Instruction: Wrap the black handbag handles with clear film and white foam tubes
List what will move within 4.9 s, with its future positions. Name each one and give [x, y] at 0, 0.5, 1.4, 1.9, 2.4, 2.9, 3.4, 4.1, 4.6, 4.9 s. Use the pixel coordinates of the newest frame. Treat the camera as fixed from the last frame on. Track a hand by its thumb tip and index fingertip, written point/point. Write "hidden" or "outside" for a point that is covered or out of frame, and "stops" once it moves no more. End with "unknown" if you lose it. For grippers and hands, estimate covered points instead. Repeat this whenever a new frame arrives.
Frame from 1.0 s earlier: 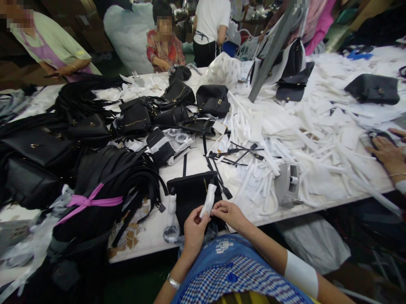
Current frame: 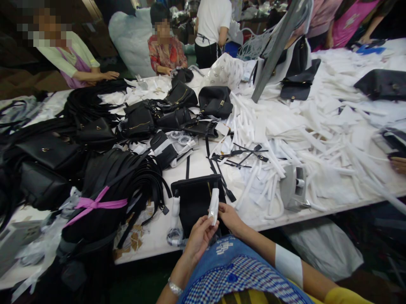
black handbag with gold zipper and wrapped handles: [196, 203] [196, 202] [201, 190] [207, 175] [206, 188] [204, 195] [208, 192] [205, 194] stops
left hand: [212, 219]/[210, 218] [217, 219]/[217, 220] [175, 197]/[179, 197] [184, 199]/[182, 193] [185, 173]/[180, 170] [196, 175]/[194, 167] [226, 188]/[235, 189] [216, 144]/[219, 144] [218, 143]/[216, 144] [220, 144]/[220, 147]
right hand: [213, 210]/[211, 209] [212, 199]/[210, 208] [221, 195]/[220, 192] [224, 187]/[224, 186] [208, 213]/[206, 208] [234, 191]/[236, 183] [219, 224]/[213, 223] [241, 180]/[236, 183] [257, 184]/[250, 188] [254, 165]/[247, 168]

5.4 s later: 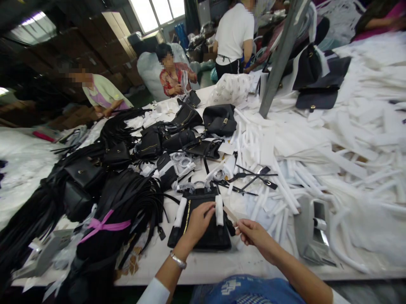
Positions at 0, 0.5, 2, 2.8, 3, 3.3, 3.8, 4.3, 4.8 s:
black handbag with gold zipper and wrapped handles: [199, 222] [199, 222] [199, 222] [200, 221] [200, 221] [196, 222] [187, 226] stops
flat tan strip: [230, 215] [239, 211] [212, 207] [211, 206] [211, 205] [206, 209] [202, 214] [213, 218] [207, 211]
left hand: [213, 210]/[216, 205] [224, 184]/[224, 175] [208, 211]/[207, 207] [207, 210]/[208, 207] [205, 210]/[209, 207] [201, 210]/[204, 206] [197, 215]/[201, 213] [198, 218]/[201, 214] [200, 218]/[202, 216]
right hand: [237, 223]/[234, 229] [243, 218]/[240, 216] [215, 213]/[217, 216] [210, 213]/[213, 214] [209, 213]/[213, 213] [203, 215]/[207, 214] [200, 222]/[203, 224] [218, 219]/[217, 226] [205, 218]/[209, 221]

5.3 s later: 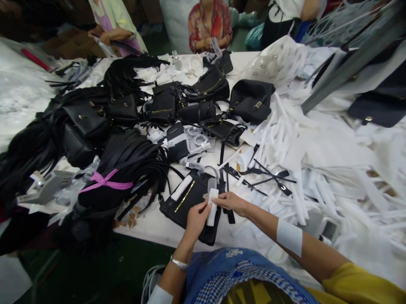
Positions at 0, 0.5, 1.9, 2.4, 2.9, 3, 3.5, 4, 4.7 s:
black handbag with gold zipper and wrapped handles: [192, 205] [190, 204] [193, 204] [196, 208] [192, 209] [191, 208] [187, 211] [187, 217] [194, 210]
left hand: [212, 205]/[212, 201] [213, 203]/[211, 198] [213, 205]/[212, 198] [215, 207]/[215, 202] [212, 209]/[214, 203] [211, 211]/[214, 204] [209, 220]/[212, 205] [214, 213]/[215, 208] [214, 208]/[212, 204]
right hand: [213, 200]/[217, 207] [214, 199]/[215, 205] [215, 203]/[213, 201] [217, 205]/[216, 204] [213, 206]/[215, 205] [212, 207]/[215, 206] [212, 211]/[211, 205] [215, 211]/[212, 205] [215, 208]/[212, 203]

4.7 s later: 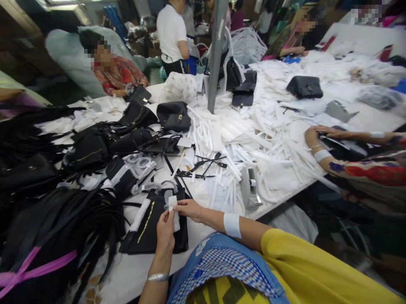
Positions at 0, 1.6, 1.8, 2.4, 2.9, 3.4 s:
black handbag with gold zipper and wrapped handles: [156, 224] [157, 223] [155, 224] [150, 230] stops
right hand: [173, 209]/[172, 207] [248, 215]/[251, 219] [215, 208]/[215, 212] [173, 210]/[180, 213] [175, 211]/[179, 212] [181, 210]/[176, 210]

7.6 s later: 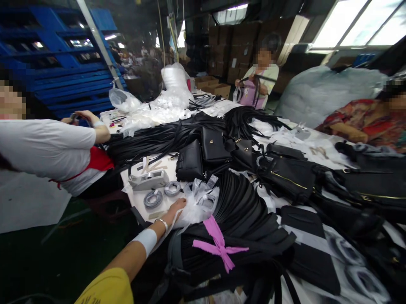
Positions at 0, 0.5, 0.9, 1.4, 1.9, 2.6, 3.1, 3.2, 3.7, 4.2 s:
bunch of tan and white strips: [150, 162] [150, 162] [176, 163] outside outside stops
left hand: [185, 209]/[188, 207] [172, 189]/[176, 181] [183, 178]/[180, 176] outside outside outside unknown

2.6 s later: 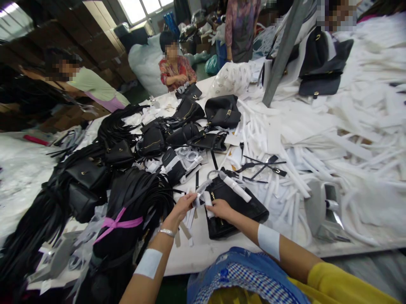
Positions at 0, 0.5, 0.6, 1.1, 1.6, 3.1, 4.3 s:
black handbag with gold zipper and wrapped handles: [233, 207] [247, 220] [247, 219] [245, 219] [243, 218] [236, 223] [240, 223]
left hand: [198, 194]/[200, 197] [219, 216]/[217, 213] [222, 216]/[219, 213] [219, 214]/[218, 208] [220, 216]/[218, 209] [214, 216]/[215, 209] [216, 217]/[214, 211]
right hand: [206, 207]/[210, 210] [224, 223]/[223, 218] [225, 224]/[224, 219] [222, 221]/[224, 219] [223, 220]/[223, 217] [212, 192]/[209, 192] [223, 214]/[224, 216]

